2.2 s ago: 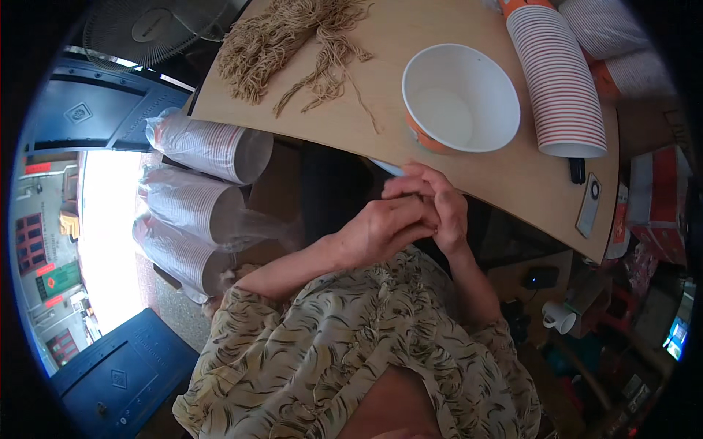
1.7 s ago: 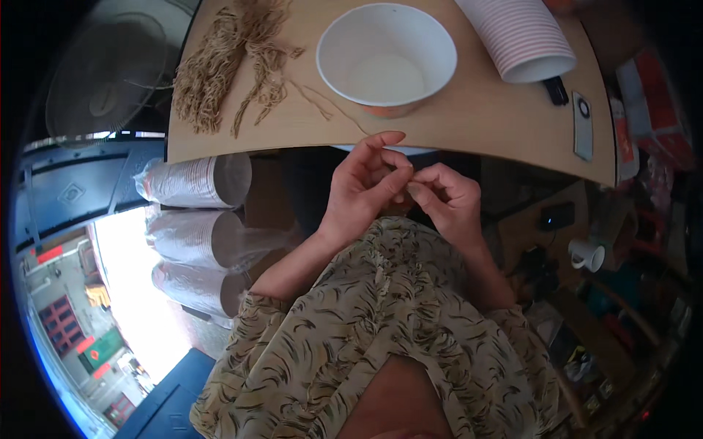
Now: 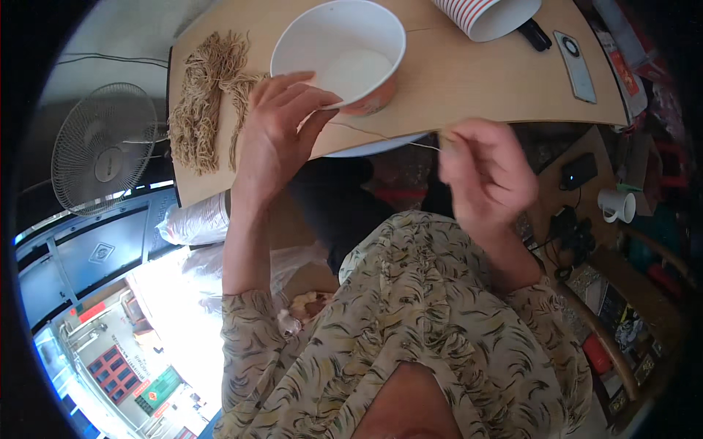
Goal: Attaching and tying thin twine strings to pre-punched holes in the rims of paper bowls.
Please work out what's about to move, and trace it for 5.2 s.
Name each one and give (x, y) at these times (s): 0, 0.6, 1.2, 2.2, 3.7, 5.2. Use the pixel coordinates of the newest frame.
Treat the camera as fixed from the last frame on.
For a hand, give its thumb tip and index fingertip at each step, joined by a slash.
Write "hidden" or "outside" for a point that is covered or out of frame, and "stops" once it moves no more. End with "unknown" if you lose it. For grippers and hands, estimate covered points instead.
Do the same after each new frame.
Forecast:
orange and white paper bowl: (341, 57) (335, 41) (333, 43) (338, 62) stops
thin twine string: (395, 137) (345, 80) (357, 127) (413, 68) (454, 19) (462, 44)
left hand: (333, 111)/(334, 95) (331, 82)/(324, 67) (360, 98)/(359, 69) (403, 70)/(405, 62) (446, 16)/(468, 47) (442, 61)/(454, 45)
right hand: (440, 139)/(442, 131) (347, 91)/(359, 85) (367, 90)/(374, 92) (447, 79)/(442, 71) (468, 16)/(451, 6) (475, 30)/(465, 28)

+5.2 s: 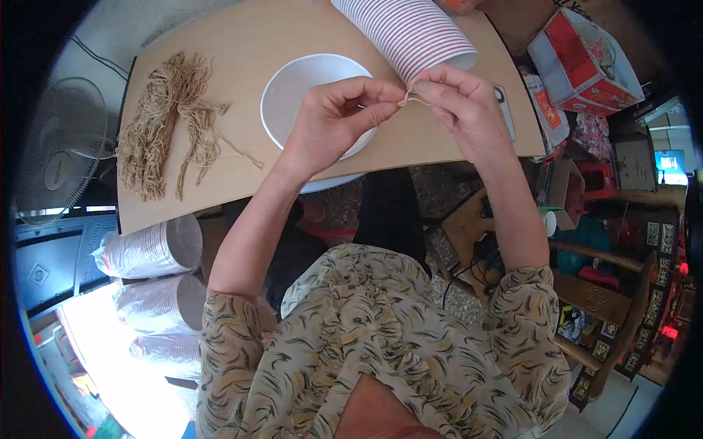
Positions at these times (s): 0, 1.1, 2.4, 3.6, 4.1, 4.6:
thin twine string: (409, 98) (397, 97) (401, 102) (400, 107) (398, 111) (397, 106)
right hand: (422, 87)/(413, 85) (417, 94)/(407, 88) (406, 115)/(404, 111) (406, 109)/(402, 101) (408, 109)/(405, 106) (410, 103)/(405, 105)

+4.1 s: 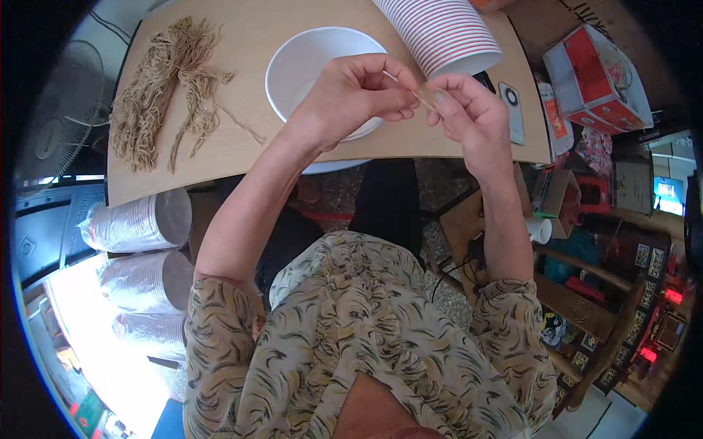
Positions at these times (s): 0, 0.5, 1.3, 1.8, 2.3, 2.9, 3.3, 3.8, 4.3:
orange and white paper bowl: (319, 77) (319, 77) (319, 77) (319, 77) (319, 77) (319, 77) (319, 77) (354, 68) (327, 68)
thin twine string: (423, 100) (422, 94) (421, 98) (426, 96) (453, 121) (478, 135) (483, 120) (442, 74) (393, 51)
left hand: (411, 97)/(415, 88) (407, 101)/(414, 86) (409, 89)/(410, 90) (410, 97)/(411, 98) (427, 123)/(428, 112) (392, 126)/(395, 119) (274, 117)/(291, 83) (353, 140)/(370, 93) (370, 145)/(370, 116)
right hand: (434, 99)/(430, 95) (435, 93)/(430, 94) (437, 94)/(433, 95) (445, 89)/(439, 90) (464, 128)/(470, 138) (577, 173)/(572, 173) (573, 133)/(558, 132) (486, 93)/(457, 103) (451, 75)/(434, 79)

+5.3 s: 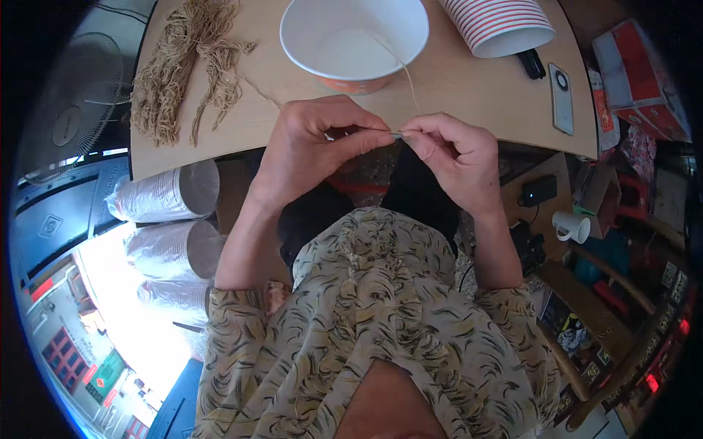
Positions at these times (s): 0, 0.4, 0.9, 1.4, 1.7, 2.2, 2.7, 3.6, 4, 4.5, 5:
orange and white paper bowl: (354, 40) (354, 40) (354, 40) (354, 40) (354, 40) (353, 19) (354, 19) (366, 26) (354, 29) (360, 63) (360, 63)
thin twine string: (412, 93) (417, 93) (415, 91) (405, 72) (400, 60) (402, 47) (389, 51) (389, 81) (395, 75) (390, 98) (387, 104)
left hand: (381, 142)/(381, 132) (347, 103)/(376, 142) (382, 126)/(377, 142) (390, 145)/(383, 139) (383, 99)/(383, 76) (351, 47)/(352, 40) (354, 52)/(355, 46) (378, 87)/(382, 75) (370, 91)/(380, 71) (363, 92)/(383, 56) (375, 96)/(380, 78)
right hand: (407, 139)/(409, 130) (427, 129)/(427, 120) (424, 136)/(422, 129) (406, 155)/(397, 126) (457, 85)/(450, 78) (411, 67)/(426, 62) (399, 68)/(414, 68) (393, 86)/(405, 84) (388, 97)/(398, 91) (395, 98)/(402, 92) (396, 113)/(402, 101)

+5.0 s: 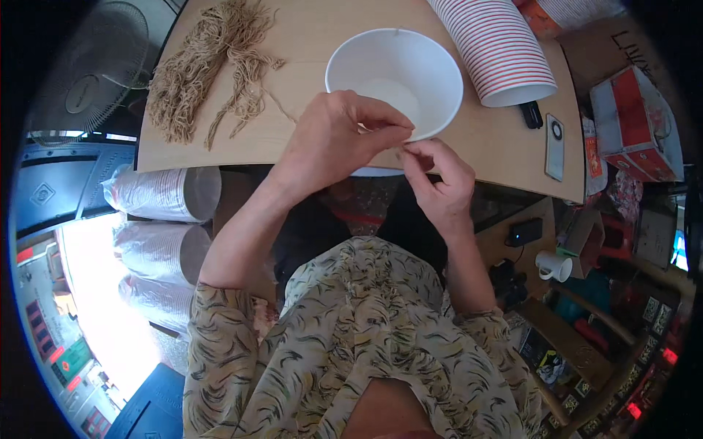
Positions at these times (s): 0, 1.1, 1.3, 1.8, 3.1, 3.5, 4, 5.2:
thin twine string: (404, 143) (396, 91) (393, 103) (391, 102) (417, 85) (415, 93) (410, 84) (409, 96)
left hand: (396, 134)/(402, 119) (390, 81)/(405, 92) (394, 90)/(413, 104) (393, 92)/(405, 110) (386, 89)/(410, 98) (397, 104)/(404, 100) (398, 96)/(398, 73) (392, 102)/(398, 91)
right hand: (410, 151)/(417, 142) (406, 66)/(399, 48) (418, 66)/(413, 46) (420, 110)/(413, 90) (441, 67)/(436, 72) (432, 66)/(423, 68) (416, 72)/(412, 76) (411, 77)/(404, 80)

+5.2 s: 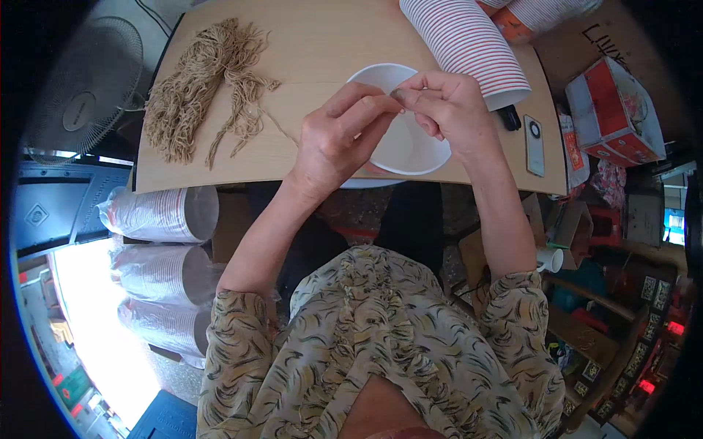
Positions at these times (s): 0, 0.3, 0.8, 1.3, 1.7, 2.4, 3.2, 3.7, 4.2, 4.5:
thin twine string: (402, 110) (401, 105) (395, 116) (389, 110) (391, 113) (396, 118) (391, 114) (392, 115) (392, 120) (395, 124)
left hand: (388, 116)/(394, 106) (384, 113)/(383, 107) (381, 112)/(386, 107) (386, 118)/(390, 111) (386, 115)/(388, 109) (394, 131)/(393, 117) (385, 119)/(388, 113) (386, 121)/(385, 111) (385, 128)/(387, 117) (386, 131)/(386, 122)
right hand: (403, 94)/(397, 97) (415, 88)/(404, 82) (398, 132)/(408, 119) (403, 127)/(407, 119) (401, 123)/(405, 117) (406, 115)/(402, 117) (401, 122)/(398, 110) (401, 121)/(399, 112) (401, 120)/(396, 114) (402, 125)/(399, 123)

